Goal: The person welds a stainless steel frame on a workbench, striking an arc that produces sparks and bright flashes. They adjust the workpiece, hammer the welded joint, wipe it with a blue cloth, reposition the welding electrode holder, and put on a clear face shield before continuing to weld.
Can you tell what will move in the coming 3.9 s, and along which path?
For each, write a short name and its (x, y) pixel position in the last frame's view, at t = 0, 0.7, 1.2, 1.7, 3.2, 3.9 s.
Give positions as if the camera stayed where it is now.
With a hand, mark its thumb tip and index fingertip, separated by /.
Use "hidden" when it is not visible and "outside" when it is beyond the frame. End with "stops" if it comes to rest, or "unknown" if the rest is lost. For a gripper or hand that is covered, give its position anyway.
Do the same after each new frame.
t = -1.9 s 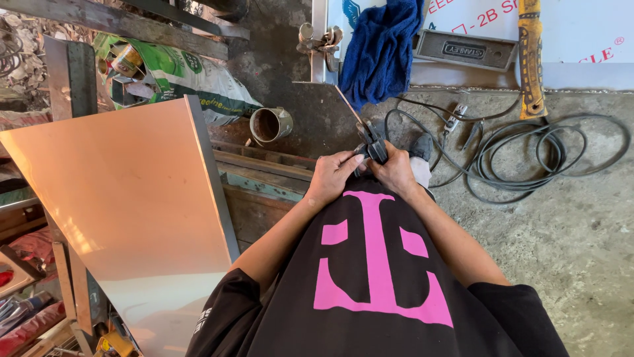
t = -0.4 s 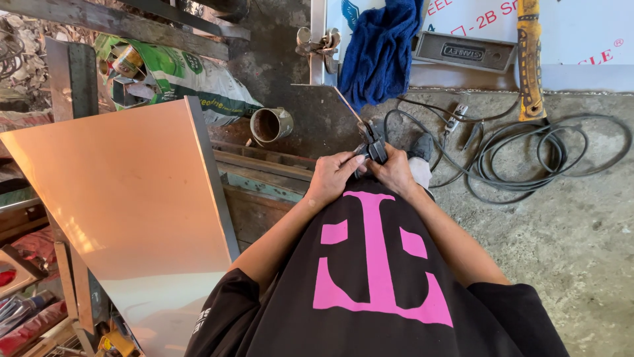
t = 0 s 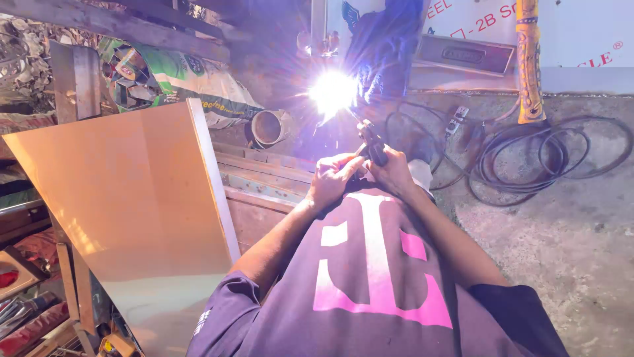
black welding electrode holder: (373, 146) (377, 149) (373, 148) (373, 147) (406, 148) outside
left hand: (360, 160)/(365, 159) (361, 162)/(363, 162) (358, 161)/(360, 158) (358, 161)/(360, 157) (360, 158)/(360, 153) (354, 105)/(353, 107)
right hand: (370, 160)/(371, 156) (371, 162)/(374, 151) (367, 162)/(368, 151) (367, 161)/(368, 151) (396, 163)/(400, 154) (624, 15)/outside

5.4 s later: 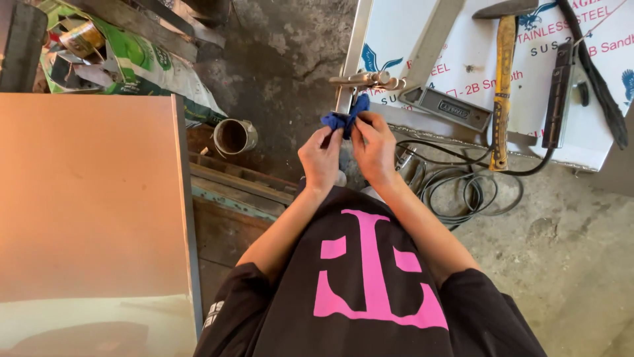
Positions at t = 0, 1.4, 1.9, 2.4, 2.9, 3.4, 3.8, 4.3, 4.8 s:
blue cloth: (347, 117) (347, 111) (348, 111) (349, 116) (354, 162) (389, 93) stops
yellow-handled hammer: (504, 81) (504, 81) (504, 81) (504, 81) (504, 81) (504, 81) (509, 47) (520, 96) (396, 164)
left hand: (338, 129)/(334, 128) (337, 123)/(332, 123) (337, 123)/(333, 124) (337, 123)/(334, 123) (330, 156)/(330, 158) (350, 142)/(348, 143) (342, 125)/(345, 111) (338, 132)/(342, 118) (330, 125)/(339, 108)
right hand: (354, 125)/(354, 115) (352, 122)/(354, 116) (354, 123)/(355, 117) (352, 123)/(354, 118) (382, 152)/(387, 151) (439, 61)/(454, 50) (497, 75)/(522, 61) (511, 118)/(523, 112) (381, 170)/(387, 157)

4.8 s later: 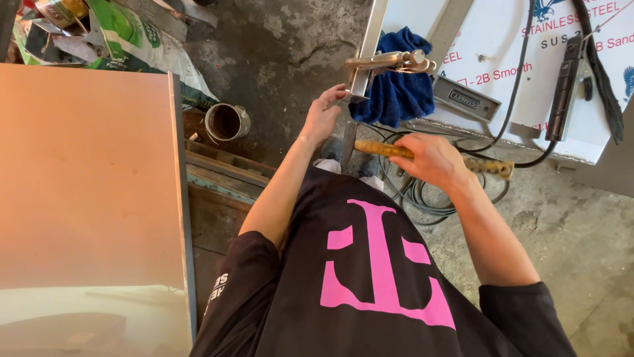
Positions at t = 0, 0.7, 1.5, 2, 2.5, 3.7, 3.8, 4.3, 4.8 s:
yellow-handled hammer: (411, 153) (412, 141) (424, 137) (426, 137) (427, 147) (445, 164) (447, 166) (439, 159) (400, 129)
left hand: (337, 112)/(348, 95) (331, 108)/(338, 87) (332, 105)/(338, 81) (331, 106)/(337, 81) (336, 106)/(340, 82) (340, 109)/(349, 76) (343, 108)/(349, 75) (343, 101)/(349, 86) (331, 99)/(328, 91)
right hand: (393, 159)/(399, 146) (391, 148)/(401, 137) (402, 147)/(412, 133) (407, 149)/(416, 134) (411, 156)/(417, 142) (433, 169)/(443, 160) (436, 173)/(443, 164) (421, 160)/(430, 162) (381, 110)/(403, 120)

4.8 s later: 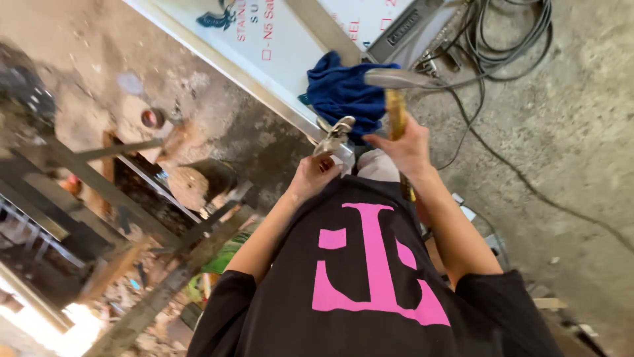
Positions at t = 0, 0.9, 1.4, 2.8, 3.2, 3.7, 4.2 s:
yellow-handled hammer: (398, 127) (378, 191) (360, 196) (345, 199) (348, 200) (366, 201) (357, 189)
left hand: (341, 167)/(333, 163) (333, 175)/(323, 181) (330, 178)/(328, 182) (327, 181)/(344, 159) (324, 177)/(321, 182) (326, 181)/(345, 155) (328, 183)/(348, 150)
right hand: (371, 131)/(392, 111) (373, 187)/(374, 178) (353, 194)/(357, 180) (349, 184)/(346, 184) (347, 184)/(342, 186) (365, 189)/(363, 185) (352, 186)/(355, 159)

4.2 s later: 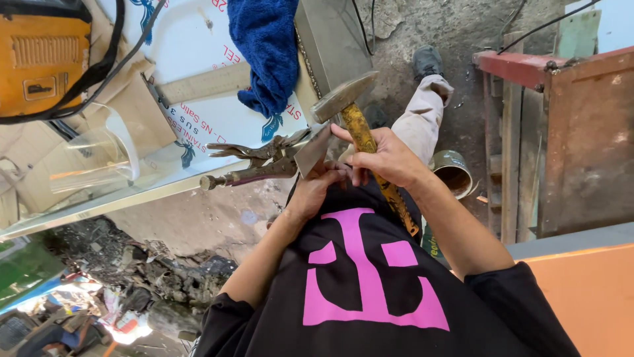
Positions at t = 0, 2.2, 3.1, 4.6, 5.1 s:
yellow-handled hammer: (369, 152) (231, 17) stops
left hand: (342, 175)/(330, 129) (319, 134)/(315, 132) (331, 139)/(337, 143) outside outside
right hand: (351, 158)/(334, 132) outside outside outside outside

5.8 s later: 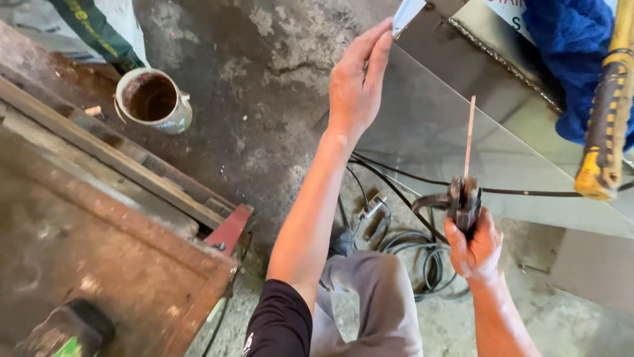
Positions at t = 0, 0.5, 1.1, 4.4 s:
black welding electrode holder: (464, 205) (453, 205) (437, 211) hidden
left hand: (386, 45)/(381, 25) (396, 28)/(392, 37) (427, 43)/(391, 59) outside
right hand: (449, 221)/(462, 219) (439, 216)/(450, 212) (420, 221)/(425, 221) unknown

